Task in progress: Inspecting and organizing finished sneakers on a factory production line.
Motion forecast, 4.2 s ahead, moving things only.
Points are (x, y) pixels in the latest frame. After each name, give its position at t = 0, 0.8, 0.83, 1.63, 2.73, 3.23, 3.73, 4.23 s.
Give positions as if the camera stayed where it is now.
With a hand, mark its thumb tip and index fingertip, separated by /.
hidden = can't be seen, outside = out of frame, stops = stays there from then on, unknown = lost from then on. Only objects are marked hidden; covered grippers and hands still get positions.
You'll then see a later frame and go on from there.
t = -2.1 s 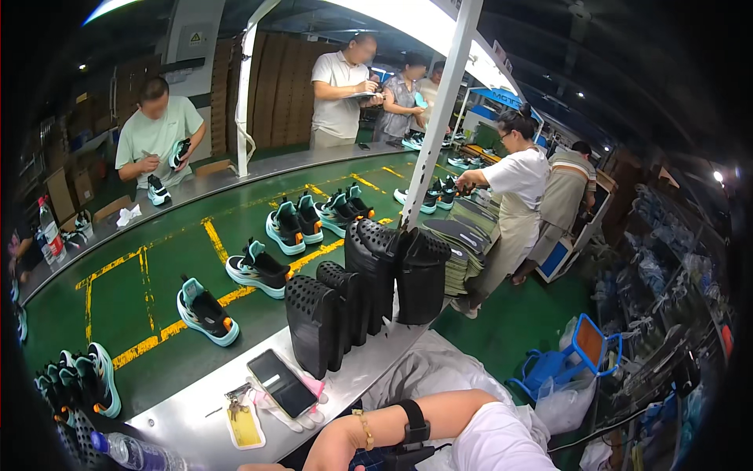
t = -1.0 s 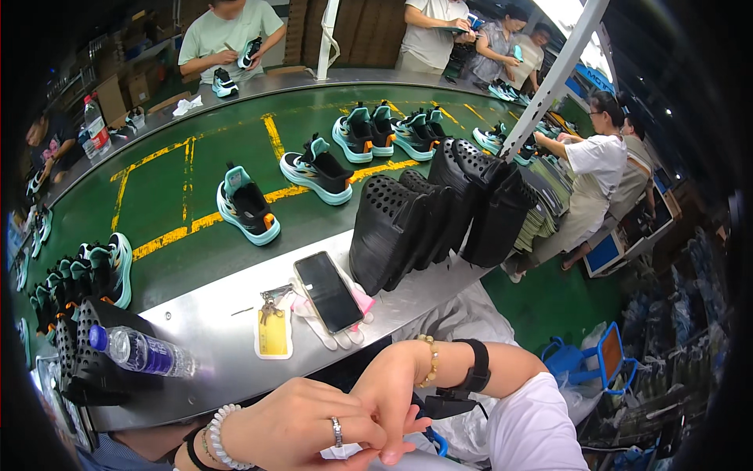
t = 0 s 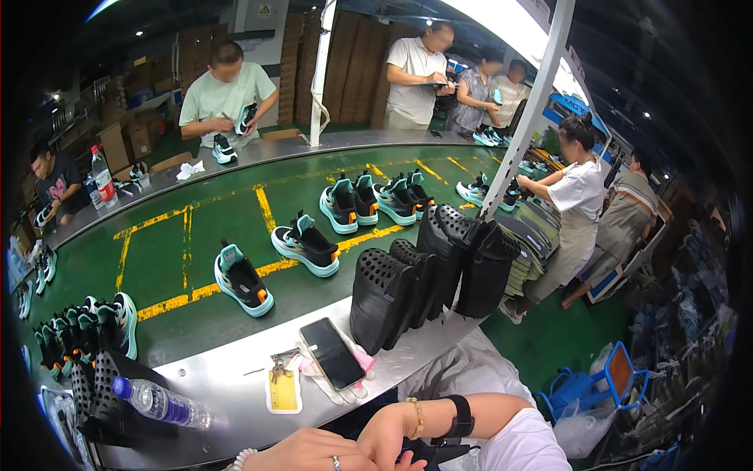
black and turquoise sneaker: (244, 281) (244, 281) (244, 281) (262, 264) (257, 283) (255, 283) (255, 275) (252, 265)
black and turquoise sneaker: (306, 247) (306, 247) (306, 247) (306, 247) (306, 247) (306, 247) (306, 247) (299, 264)
black perforated shoe insert: (375, 297) (375, 297) (375, 297) (394, 286) (278, 294) hidden hidden hidden
left hand: outside outside/(385, 469) outside/(384, 467) (274, 277)/(279, 250) (291, 321)/(280, 304) (286, 320)/(279, 312) (292, 312)/(279, 294) (294, 305)/(288, 292)
right hand: outside outside outside (386, 271)/(412, 266) (262, 282)/(280, 276) (263, 283)/(266, 286) (382, 269)/(388, 246) (443, 262)/(458, 247)

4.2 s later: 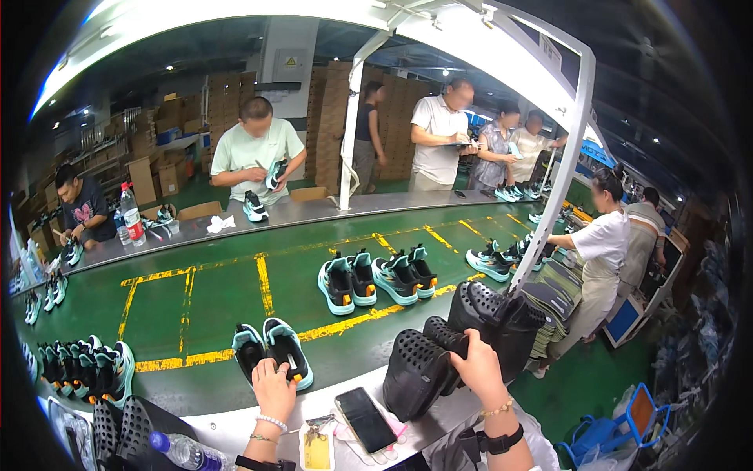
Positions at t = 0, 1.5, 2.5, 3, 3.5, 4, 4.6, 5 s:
black and turquoise sneaker: (288, 353) (277, 345) (261, 340) stops
black and turquoise sneaker: (335, 285) (335, 285) (329, 301) (326, 342) (312, 337) (320, 336) (327, 342) (324, 324)
black and turquoise sneaker: (361, 278) (361, 278) (361, 278) (361, 278) (361, 278) (361, 278) (361, 278) (348, 324)
black perforated shoe insert: hidden hidden hidden (380, 350) (322, 331) hidden hidden hidden
black perforated shoe insert: hidden hidden hidden hidden hidden (461, 342) (467, 333) (481, 315)
left hand: (293, 382)/(287, 368) (286, 383)/(277, 374) (342, 315)/(337, 307) (347, 376)/(330, 361) (340, 380)/(334, 368) (334, 380)/(323, 367) (324, 344)/(306, 327) (345, 342)/(337, 325)
right hand: (450, 349)/(468, 331) (274, 352)/(277, 349) (430, 369)/(444, 361) (390, 360)/(418, 346) (325, 342)/(329, 345) (312, 344)/(316, 338) (474, 333)/(481, 315) (484, 328)/(497, 311)

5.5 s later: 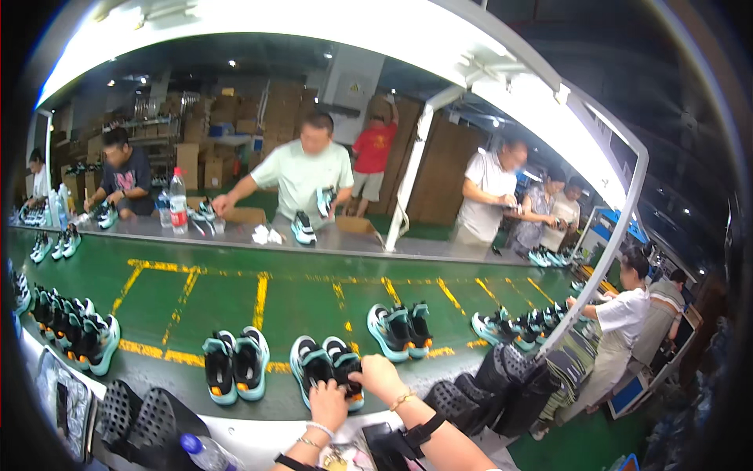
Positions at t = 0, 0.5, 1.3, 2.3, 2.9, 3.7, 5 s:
black and turquoise sneaker: (345, 371) (334, 363) hidden (282, 377) stops
black and turquoise sneaker: (388, 332) (388, 332) (379, 331) (344, 356) (346, 370) (329, 366) (318, 374)
black perforated shoe insert: hidden hidden hidden (488, 394) (410, 371) hidden hidden
left hand: (348, 401)/(342, 393) (328, 397)/(325, 392) (387, 355)/(386, 335) (364, 382)/(357, 371) (353, 395)/(342, 384) (324, 401)/(320, 388) (306, 370)/(299, 352)
right hand: (351, 377)/(364, 372) (328, 360)/(327, 361) (518, 446)/(522, 440) (475, 419)/(492, 406) (419, 388)/(443, 387) (324, 364)/(324, 366) (468, 403)/(488, 399)

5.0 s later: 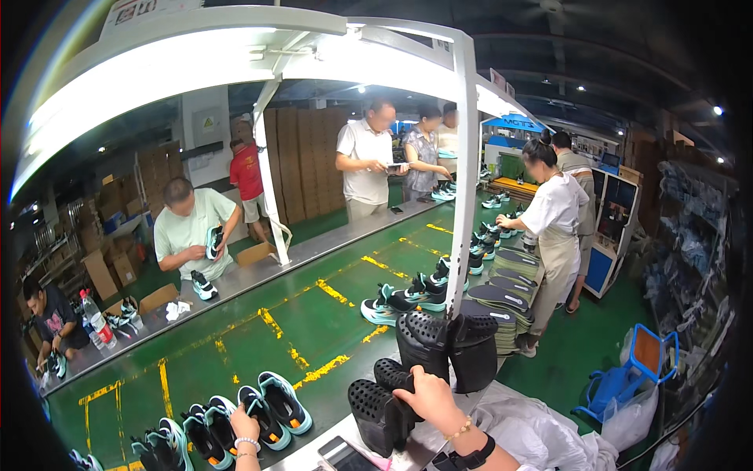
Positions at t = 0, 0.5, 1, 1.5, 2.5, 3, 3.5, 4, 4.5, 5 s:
black and turquoise sneaker: (262, 418) (244, 429) stops
black and turquoise sneaker: (286, 403) (274, 402) (271, 399) (263, 399) (264, 418) stops
black perforated shoe insert: (397, 379) (293, 403) hidden hidden hidden hidden hidden hidden hidden hidden
left hand: (256, 418)/(242, 405) (294, 431)/(285, 417) (291, 432)/(285, 431) (276, 422)/(271, 420) outside outside outside outside outside outside
right hand: (397, 391)/(418, 377) (292, 412)/(302, 398) (272, 398)/(275, 402) (264, 415)/(263, 404) outside outside outside outside outside outside

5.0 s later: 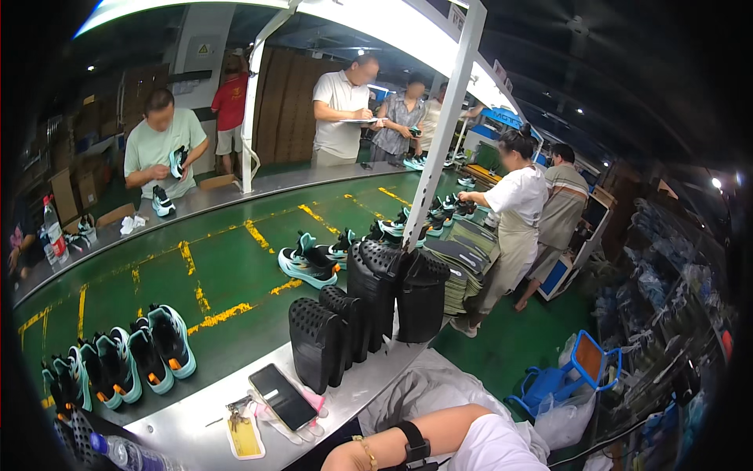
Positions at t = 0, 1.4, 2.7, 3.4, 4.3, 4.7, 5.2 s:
left hand: outside outside outside outside/(365, 465) (373, 457)/(369, 450) (372, 452)/(365, 448) (389, 446)/(375, 443)
right hand: outside outside outside outside/(407, 465) (376, 455)/(381, 465) (374, 450)/(358, 468) (389, 439)/(370, 457)

